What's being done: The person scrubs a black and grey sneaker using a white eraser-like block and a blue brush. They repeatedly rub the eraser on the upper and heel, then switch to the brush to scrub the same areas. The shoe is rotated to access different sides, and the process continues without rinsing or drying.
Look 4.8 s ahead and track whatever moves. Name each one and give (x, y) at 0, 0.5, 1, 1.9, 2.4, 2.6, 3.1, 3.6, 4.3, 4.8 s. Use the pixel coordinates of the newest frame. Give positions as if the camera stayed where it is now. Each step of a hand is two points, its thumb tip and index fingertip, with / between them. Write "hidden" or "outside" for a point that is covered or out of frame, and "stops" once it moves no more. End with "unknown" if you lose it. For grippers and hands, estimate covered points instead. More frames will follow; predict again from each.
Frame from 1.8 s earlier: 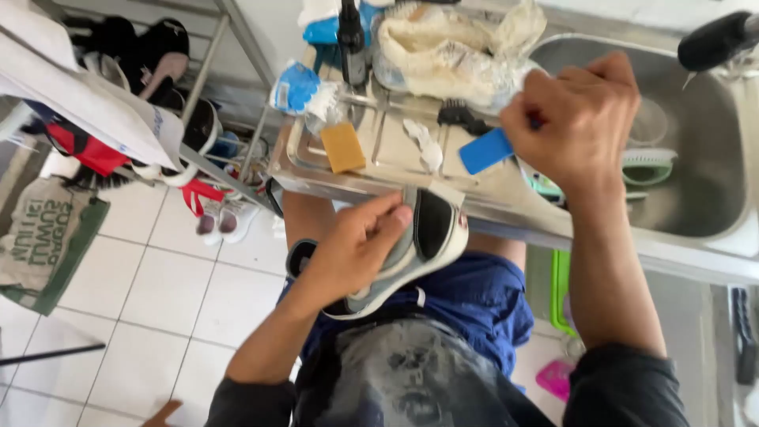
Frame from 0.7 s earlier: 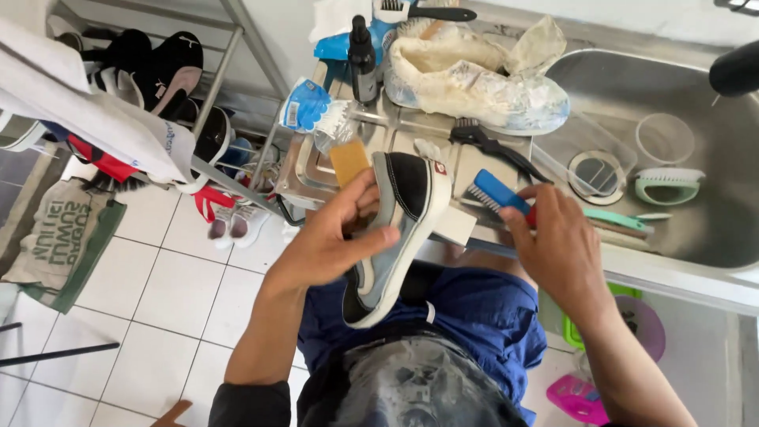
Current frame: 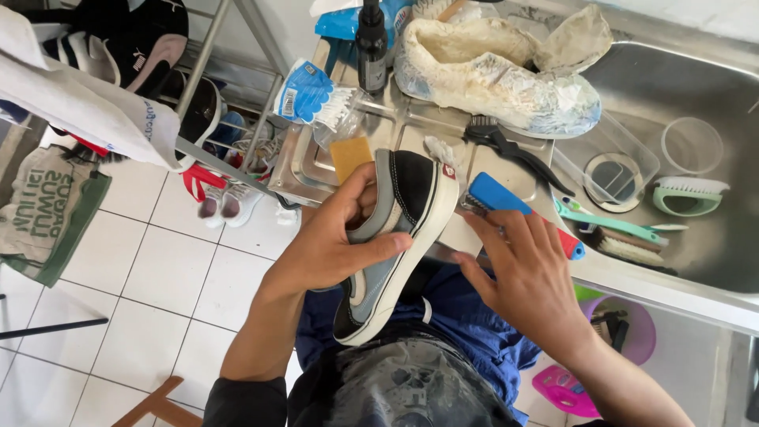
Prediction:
white eraser block: (461, 235) (511, 216) (467, 225) (492, 189) (487, 210) (496, 190) (480, 217) (481, 227) (479, 223) (472, 233)
left hand: (406, 244)/(408, 170) (415, 236)/(431, 207) (432, 247)/(406, 219) (430, 233)/(395, 225) (431, 233)/(395, 228) (431, 237)/(402, 230) (429, 235)/(393, 226) (429, 237)/(398, 229) (429, 228)/(409, 230) (426, 228)/(407, 230)
right hand: (455, 250)/(467, 218) (490, 238)/(516, 183) (447, 239)/(461, 188) (473, 200)/(488, 160) (464, 238)/(482, 179) (478, 202)/(491, 161) (465, 234)/(472, 188) (468, 238)/(474, 198) (449, 253)/(468, 192) (448, 250)/(461, 205)

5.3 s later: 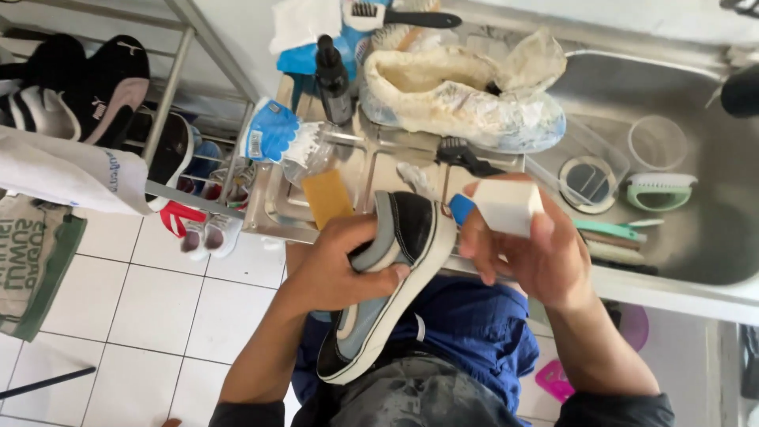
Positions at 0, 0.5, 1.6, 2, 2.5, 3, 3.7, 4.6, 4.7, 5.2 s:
white eraser block: (508, 205) (481, 249) (489, 236) (481, 232) (475, 205) (467, 247) (463, 205) (469, 212) (476, 220) (471, 244)
left hand: (403, 262)/(378, 266) (404, 261)/(377, 261) (406, 261)/(383, 261) (401, 263)/(376, 263) (423, 278)/(408, 235) (425, 274)/(422, 236) (416, 262)/(407, 234) (416, 263)/(413, 239) (418, 263)/(415, 236) (417, 263)/(419, 230)
right hand: (544, 221)/(469, 190) (522, 250)/(437, 224) (506, 240)/(447, 212) (522, 224)/(442, 185) (456, 232)/(476, 181) (442, 266)/(463, 215) (445, 229)/(454, 183) (456, 245)/(461, 188) (456, 247)/(477, 191) (454, 272)/(476, 219)

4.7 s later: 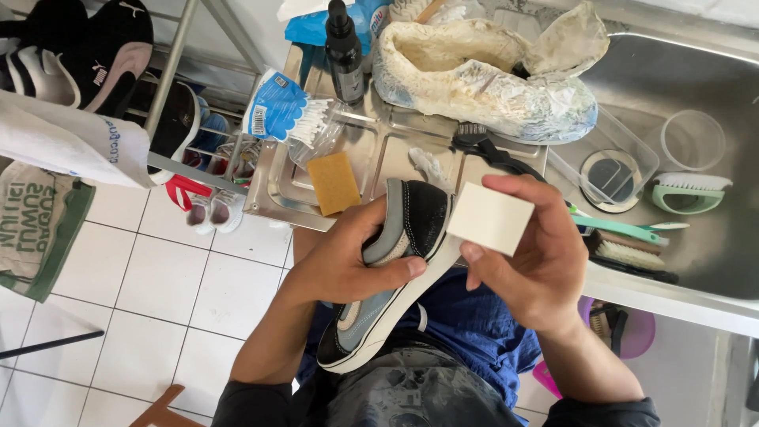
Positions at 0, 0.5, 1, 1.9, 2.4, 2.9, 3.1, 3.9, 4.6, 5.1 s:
black and grey sneaker: (387, 274) (387, 277) (397, 280) (406, 282) (405, 285) stops
white eraser block: (490, 218) (483, 247) (490, 190) (496, 202) (494, 205) (486, 214) (483, 247) (483, 236) (488, 225) (489, 223)
left hand: (424, 261)/(423, 231) (422, 260)/(427, 224) (435, 272)/(428, 216) (443, 279)/(416, 239) (443, 284)/(428, 227) (437, 279)/(428, 229) (439, 278)/(428, 220) (432, 277)/(420, 230) (433, 282)/(425, 228) (448, 274)/(409, 259)
right hand: (466, 246)/(494, 187) (462, 274)/(491, 220) (475, 212)/(489, 162) (486, 214)/(488, 173) (472, 227)/(484, 178) (471, 227)/(482, 186) (460, 275)/(472, 213) (460, 261)/(471, 201) (468, 250)/(476, 197) (469, 248)/(474, 192)

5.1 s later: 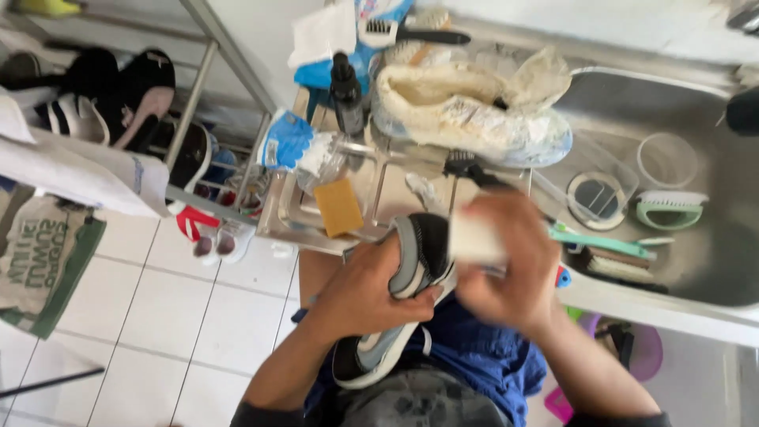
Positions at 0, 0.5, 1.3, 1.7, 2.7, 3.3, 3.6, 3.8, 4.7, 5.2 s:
black and grey sneaker: (400, 299) (413, 289) (405, 302) (408, 309) (409, 311) (407, 310) (407, 312) (407, 309) (402, 311) (401, 311)
white eraser block: (477, 238) (508, 220) (521, 258) (488, 233) (487, 258) (479, 259) (476, 257) (476, 227) (475, 236) (471, 224)
left hand: (443, 287)/(408, 274) (424, 308)/(428, 272) (409, 269)/(388, 291) (435, 243)/(387, 280) (438, 248)/(398, 274) (432, 247)/(393, 271) (435, 253)/(397, 277) (435, 250)/(393, 272) (432, 249)/(393, 272) (431, 243)/(384, 266)
right hand: (460, 261)/(462, 212) (509, 235)/(509, 178) (512, 286)/(517, 229) (479, 251)/(484, 201) (499, 270)/(469, 238) (497, 261)/(466, 229) (495, 267)/(464, 238) (486, 236)/(465, 204) (479, 248)/(469, 212) (475, 232)/(459, 203)

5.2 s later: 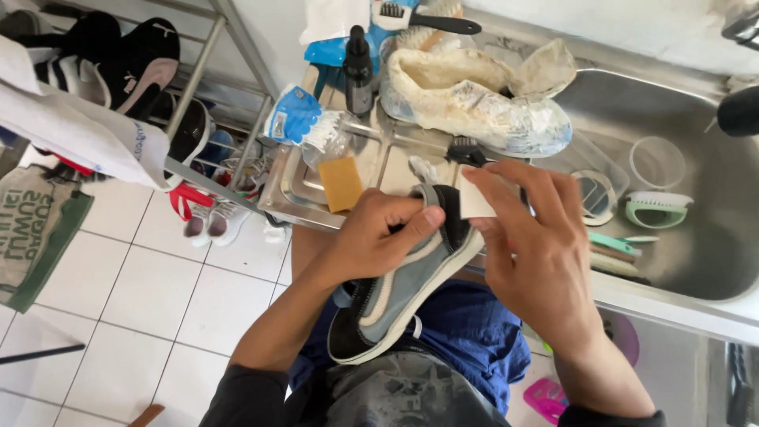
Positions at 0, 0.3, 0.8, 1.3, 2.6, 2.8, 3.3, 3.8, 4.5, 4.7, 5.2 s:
black and grey sneaker: (406, 278) (400, 272) (409, 281) (405, 280) (396, 284) stops
white eraser block: (479, 196) (484, 222) (489, 210) (489, 231) (489, 207) (479, 239) (481, 210) (480, 209) (487, 209) (483, 210) (477, 235)
left hand: (439, 213)/(391, 235) (437, 194)/(410, 224) (461, 200)/(411, 229) (460, 195)/(420, 230) (457, 199)/(409, 227) (455, 195)/(410, 228) (452, 191)/(404, 223) (451, 194)/(402, 225) (452, 196)/(401, 222) (449, 194)/(405, 226) (441, 189)/(406, 225)
right hand: (482, 204)/(470, 174) (476, 238)/(482, 189) (490, 217)/(485, 186) (487, 243)/(481, 206) (476, 217)/(486, 183) (472, 255)/(467, 216) (469, 226)/(479, 185) (468, 221)/(478, 184) (478, 221)/(481, 183) (470, 226)/(477, 189) (472, 249)/(466, 209)

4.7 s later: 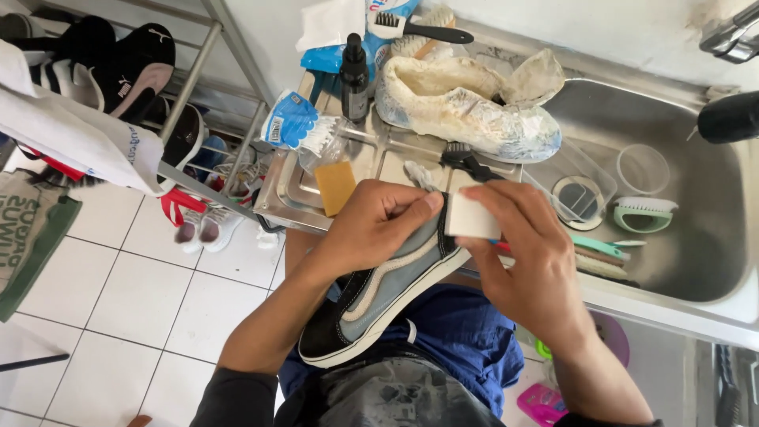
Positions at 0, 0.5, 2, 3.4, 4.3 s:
black and grey sneaker: (385, 286) (383, 285) (402, 280) (400, 281) (410, 284)
white eraser block: (472, 213) (467, 238) (496, 207) (484, 245) (503, 214)
left hand: (439, 199)/(396, 231) (432, 193)/(397, 230) (436, 251)/(451, 207) (429, 250)/(426, 255) (436, 253)/(437, 255)
right hand: (460, 230)/(466, 193) (462, 252)/(455, 213) (476, 225)/(492, 180) (460, 273)/(478, 215) (478, 230)/(494, 191)

